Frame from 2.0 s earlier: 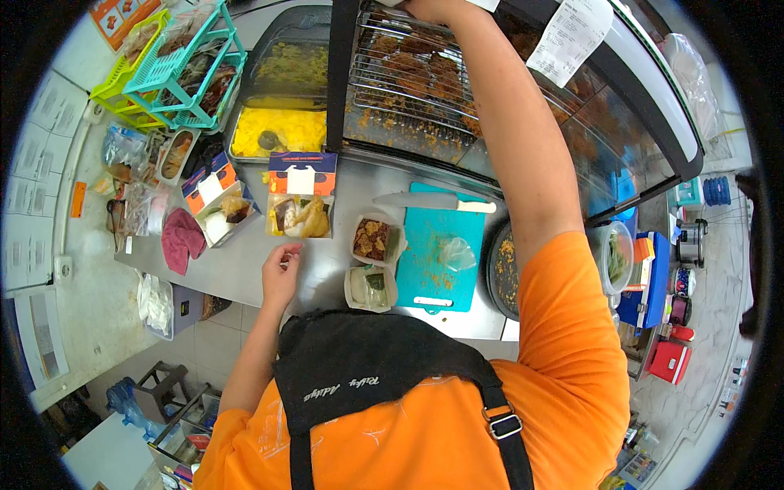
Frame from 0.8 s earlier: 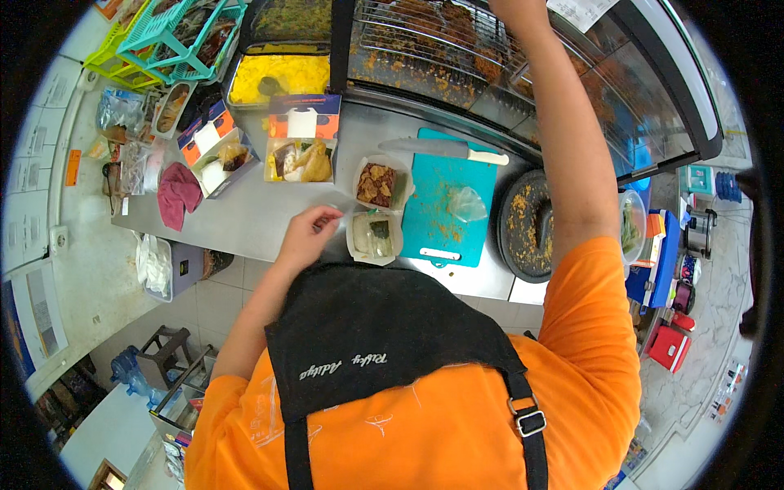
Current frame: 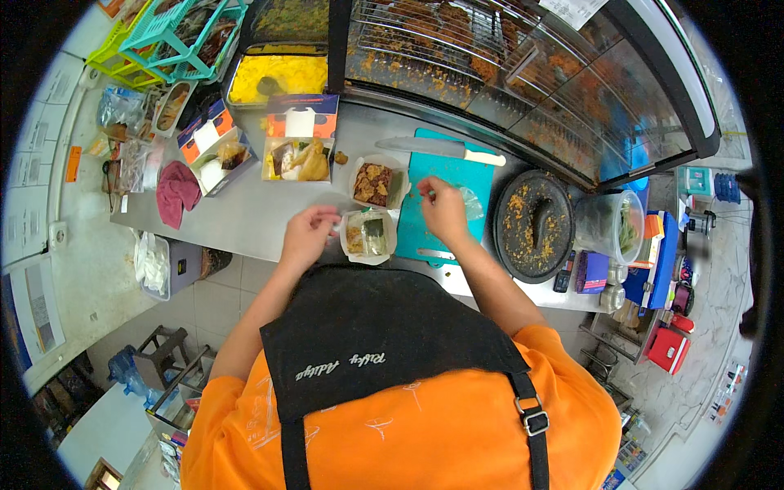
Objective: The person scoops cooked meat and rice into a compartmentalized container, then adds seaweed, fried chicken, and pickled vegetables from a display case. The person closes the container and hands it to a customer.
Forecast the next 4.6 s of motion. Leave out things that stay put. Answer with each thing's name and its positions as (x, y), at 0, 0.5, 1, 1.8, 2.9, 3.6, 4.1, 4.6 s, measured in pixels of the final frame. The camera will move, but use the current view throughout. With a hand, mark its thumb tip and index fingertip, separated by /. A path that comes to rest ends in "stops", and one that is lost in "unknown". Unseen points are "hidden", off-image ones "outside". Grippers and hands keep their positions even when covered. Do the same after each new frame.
white paper bowl of rice: (368, 236) (368, 236) (368, 236) (365, 233) (347, 236) (314, 225) (329, 221) (337, 229)
small clear seaweed packet: (375, 233) (375, 233) (375, 233) hidden hidden (421, 229) hidden hidden
small fried chicken piece: (341, 158) (342, 154) (344, 162) hidden hidden (315, 218) hidden hidden
handful of fried chicken bites: (354, 238) (354, 238) (354, 238) (353, 238) (341, 233) (305, 230) hidden hidden
left hand: (330, 221)/(335, 208) (337, 161)/(340, 157) (334, 176)/(338, 167) (342, 226)/(345, 221) (327, 229)/(322, 214) (297, 226)/(292, 215) (323, 222)/(321, 222) (323, 231)/(329, 220)
right hand: (421, 198)/(416, 189) (426, 214)/(425, 205) (392, 260)/(389, 244) (366, 244)/(364, 238) (368, 249)/(353, 252) (426, 230)/(421, 221) (331, 139)/(327, 133) (293, 98)/(296, 78)

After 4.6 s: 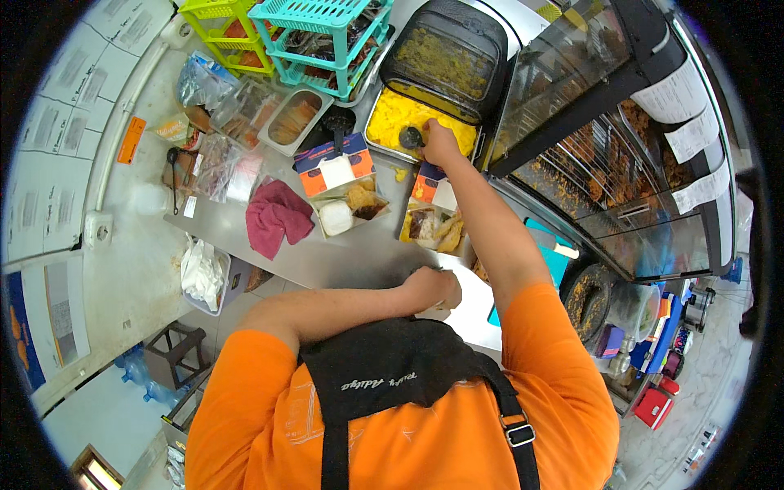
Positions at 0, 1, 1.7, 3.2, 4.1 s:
dark serving scoop: (412, 137) (417, 127) (437, 286) (416, 131) (525, 230)
left hand: (433, 292)/(440, 283) (420, 289)/(427, 279) (405, 276)/(420, 262) (418, 291)/(434, 279) (388, 174)/(391, 168)
right hand: (418, 149)/(425, 128) (416, 137)/(423, 119) (442, 295)/(440, 264) (409, 144)/(422, 123) (507, 234)/(528, 216)

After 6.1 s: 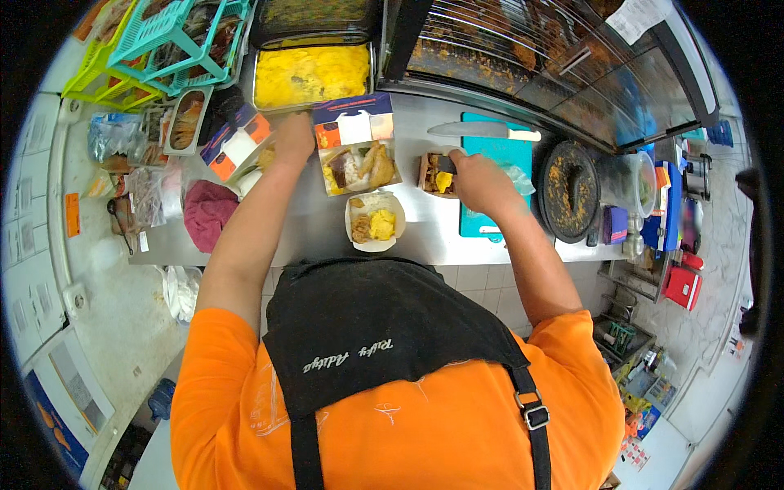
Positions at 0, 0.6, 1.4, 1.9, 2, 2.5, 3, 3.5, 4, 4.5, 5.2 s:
small clear seaweed packet: (478, 205) (478, 205) (478, 205) (478, 205) (478, 205) (478, 205) (472, 207) (393, 211) (382, 208) (373, 206) (373, 206)
dark serving scoop: (446, 165) (453, 169) (310, 86) stops
pink cleaning cloth: (208, 213) (208, 213) (208, 213) (214, 219) (227, 232) (205, 227) stops
left hand: (305, 125)/(305, 121) (302, 127)/(301, 121) (391, 196)/(395, 177) (212, 225)/(202, 218) (217, 229)/(215, 221) (205, 237)/(188, 222) (370, 193)/(372, 175) (337, 215)/(337, 203) (342, 221)/(340, 209) (359, 207)/(354, 194) (346, 208)/(340, 205)
right hand: (449, 183)/(440, 165) (469, 179)/(466, 170) (333, 95)/(313, 79) (253, 220)/(249, 207) (251, 232)/(251, 221) (386, 187)/(378, 174) (475, 212)/(474, 197) (415, 216)/(406, 211) (368, 213)/(362, 202) (465, 173)/(470, 153) (460, 181)/(469, 169)

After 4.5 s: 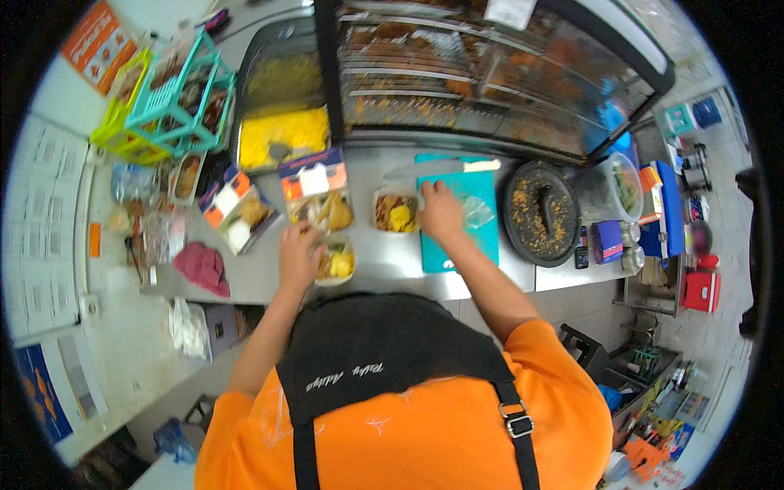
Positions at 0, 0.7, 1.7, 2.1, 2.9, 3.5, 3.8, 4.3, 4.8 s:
clear packet of dark sauce: hidden hidden hidden hidden hidden hidden (167, 159) (329, 264) (329, 265)
clear packet of brown sauce: hidden hidden hidden hidden hidden hidden (259, 128) (394, 216) (398, 212)
left hand: (322, 248)/(316, 237) (314, 251)/(308, 248) (246, 270)/(241, 261) (217, 283)/(212, 271) (181, 123)/(176, 117) (171, 124)/(170, 123) (166, 160)/(166, 160) (334, 259)/(331, 245) (340, 224)/(332, 201)
right hand: (424, 211)/(425, 191) (411, 216)/(418, 204) (407, 260)/(396, 249) (397, 261)/(382, 254) (186, 95)/(188, 88) (182, 50)/(185, 46) (284, 111)/(290, 109) (411, 235)/(402, 218) (502, 13)/(527, 21)

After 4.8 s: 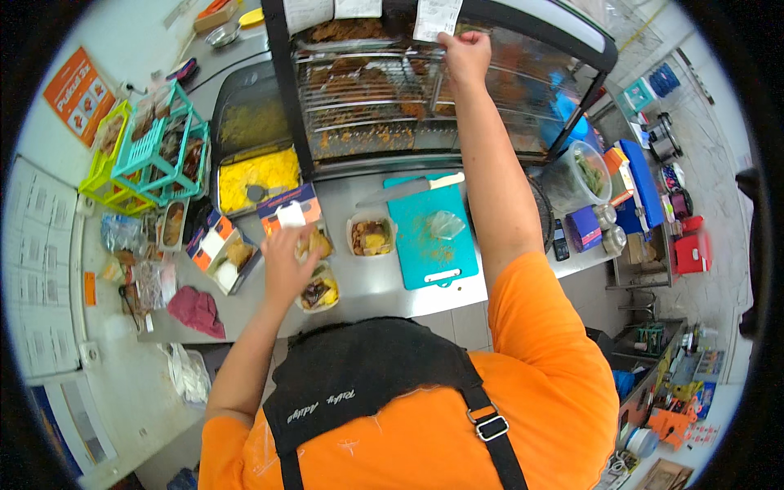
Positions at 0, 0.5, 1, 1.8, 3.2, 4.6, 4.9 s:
white paper bowl of rice: (317, 289) (317, 289) (315, 288) (349, 463) outside outside outside
white paper bowl of brown meat: (371, 236) (371, 236) (360, 269) (367, 478) outside outside outside
long white order receipt: (437, 17) (254, 254) (280, 307) (362, 380) outside outside outside
clear packet of dark sauce: (315, 292) (315, 292) (314, 291) (349, 451) outside outside hidden
clear packet of brown sauce: (371, 234) (362, 252) (356, 266) (369, 479) outside outside hidden
left hand: (319, 252)/(309, 231) (273, 264)/(267, 250) (283, 301)/(281, 285) (377, 373)/(388, 374) outside (302, 489)/outside (336, 453)/(348, 452)
right hand: (440, 33)/(464, 36) (332, 247)/(344, 231) (336, 279)/(345, 285) (351, 465)/(354, 461) outside outside (293, 458)/(296, 452)

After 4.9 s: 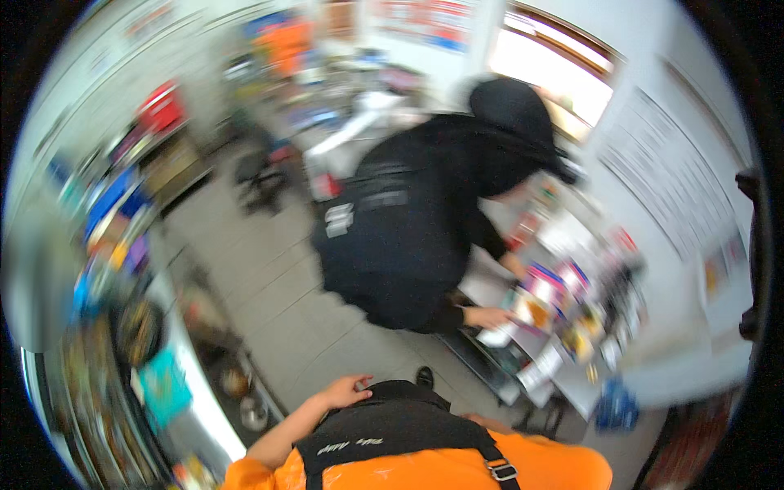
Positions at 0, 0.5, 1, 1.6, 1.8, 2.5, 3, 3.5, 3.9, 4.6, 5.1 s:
sliding glass display door: (87, 350) (87, 350) (87, 350) (101, 416) (104, 427) (103, 423) (103, 423) (103, 423) (103, 423) (103, 423) (100, 412)
left hand: (372, 395)/(373, 381) (261, 421)/(254, 411) (142, 399)/(126, 393) (118, 424)/(101, 412) (122, 438)/(105, 427) (100, 449)/(100, 458) unknown
right hand: (451, 409)/(450, 405) (386, 359)/(375, 355) (295, 327)/(292, 325) (287, 292)/(288, 292) (279, 292)/(280, 291) (267, 289)/(267, 291) (277, 251)/(279, 253) (255, 275)/(257, 277) (201, 305)/(201, 305) (122, 453)/(118, 466) (126, 451)/(121, 457)

